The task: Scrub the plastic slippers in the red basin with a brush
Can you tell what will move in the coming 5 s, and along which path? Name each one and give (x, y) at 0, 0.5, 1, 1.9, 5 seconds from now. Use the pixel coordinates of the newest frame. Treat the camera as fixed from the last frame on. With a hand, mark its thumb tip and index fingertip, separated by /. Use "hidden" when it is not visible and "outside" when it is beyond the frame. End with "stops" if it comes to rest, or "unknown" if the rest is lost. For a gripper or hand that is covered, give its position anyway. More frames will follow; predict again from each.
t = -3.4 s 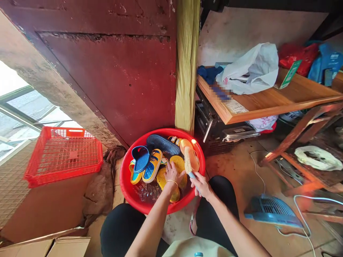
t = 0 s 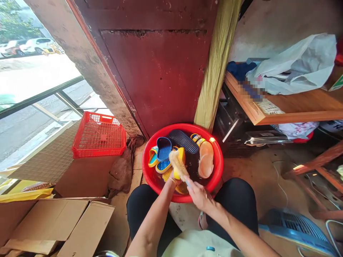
scrub brush with blue handle: (181, 170) (179, 167) (187, 150) (186, 176) (200, 155)
yellow clog slipper: (179, 161) (182, 164) (184, 167) hidden (155, 146)
right hand: (190, 187)/(185, 175) (190, 183)/(185, 172) (199, 167)/(195, 157) (199, 188)/(192, 176) (201, 168)/(199, 161)

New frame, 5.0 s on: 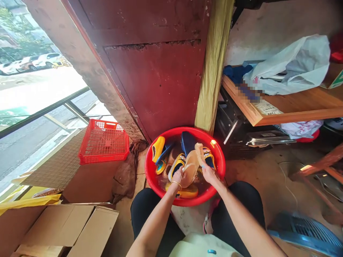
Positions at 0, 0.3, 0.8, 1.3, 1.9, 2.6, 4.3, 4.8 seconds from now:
scrub brush with blue handle: (202, 158) (191, 162) (198, 159) (195, 173) (195, 178) (199, 175) (202, 178) (208, 189)
beige plastic slipper: hidden (191, 168) (189, 165) (186, 163) (185, 163) (184, 160) (187, 160) (183, 156)
right hand: (204, 171)/(201, 164) (199, 175)/(195, 167) (201, 169)/(201, 164) (198, 180)/(197, 174) (198, 186)/(196, 179) (197, 177)/(196, 172) (198, 175)/(197, 171) (210, 193)/(210, 186)

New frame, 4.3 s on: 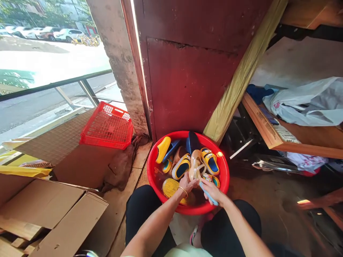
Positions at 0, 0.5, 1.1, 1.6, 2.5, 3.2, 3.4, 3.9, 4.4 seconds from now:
scrub brush with blue handle: (204, 187) (210, 201) (203, 174) (199, 177) (208, 157) (201, 159) (193, 176) (196, 169) (218, 166)
beige plastic slipper: (195, 166) (194, 161) (198, 166) (200, 164) (195, 165) (195, 167) (197, 164) (203, 167) (198, 163)
left hand: (198, 180)/(192, 174) (195, 176)/(190, 165) (198, 180)/(192, 170) (198, 182)/(192, 174) (193, 180)/(186, 163) (193, 180)/(188, 165) (192, 180)/(188, 165) (193, 183)/(197, 170) (194, 177)/(191, 163)
right hand: (201, 183)/(199, 179) (213, 206)/(211, 197) (209, 185)/(205, 176) (206, 189)/(202, 180) (211, 168)/(209, 160) (204, 173)/(202, 163) (200, 188)/(195, 177) (207, 183)/(202, 173) (220, 175)/(220, 169)

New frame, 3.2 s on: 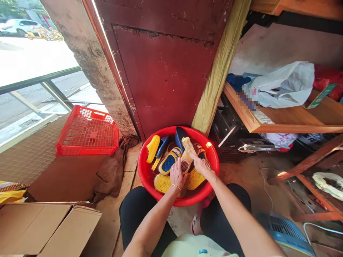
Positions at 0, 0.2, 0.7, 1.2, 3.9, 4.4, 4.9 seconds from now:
scrub brush with blue handle: (191, 152) (185, 169) (188, 162) (208, 155) (201, 167) (199, 170) (196, 174)
beige plastic slipper: (186, 161) (189, 157) (194, 158) (189, 156) (172, 153) stops
yellow slide with navy insole: (169, 161) (169, 161) (169, 161) (169, 161) (182, 160) (182, 163) (181, 160)
left hand: (186, 173)/(179, 159) (185, 173)/(180, 159) (186, 175)/(189, 163) (186, 170)/(182, 157) (178, 164)/(176, 162) (179, 164)/(177, 161) (179, 159)/(179, 160)
right hand: (195, 164)/(192, 156) (193, 179)/(188, 169) (199, 173)/(194, 165) (210, 164)/(210, 158) (206, 180)/(202, 170) unknown

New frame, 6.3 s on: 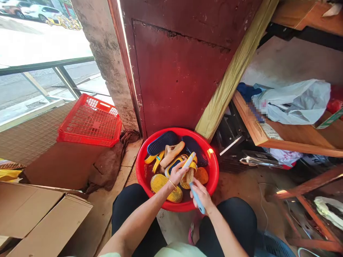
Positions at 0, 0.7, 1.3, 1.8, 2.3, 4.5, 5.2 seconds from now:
scrub brush with blue handle: (194, 191) (208, 180) (197, 161) (198, 164) hidden (211, 166) (204, 161)
yellow slipper with teal insole: (158, 161) (158, 161) (158, 161) (158, 161) (158, 161) hidden (181, 161)
yellow slide with navy insole: (186, 160) (188, 156) (190, 162) (189, 164) (188, 166) (164, 155) (164, 155)
right hand: (194, 186)/(192, 178) (207, 188)/(207, 177) (200, 175)/(197, 165) (200, 178)/(197, 169) unknown

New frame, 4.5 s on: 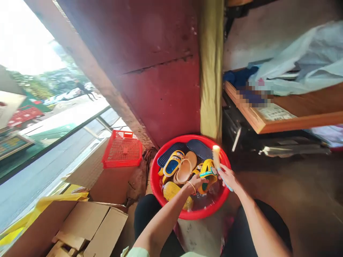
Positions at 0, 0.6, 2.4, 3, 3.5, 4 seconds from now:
scrub brush with blue handle: (219, 166) (208, 161) (187, 168) (185, 185) (220, 167) (212, 166)
yellow slipper with teal insole: hidden (190, 165) (181, 169) (177, 159) (168, 166) (167, 169)
right hand: (218, 169)/(218, 164) (207, 169)/(209, 160) (194, 186)/(192, 174) (188, 195)/(184, 182) (219, 172)/(219, 165) (214, 174)/(213, 166)

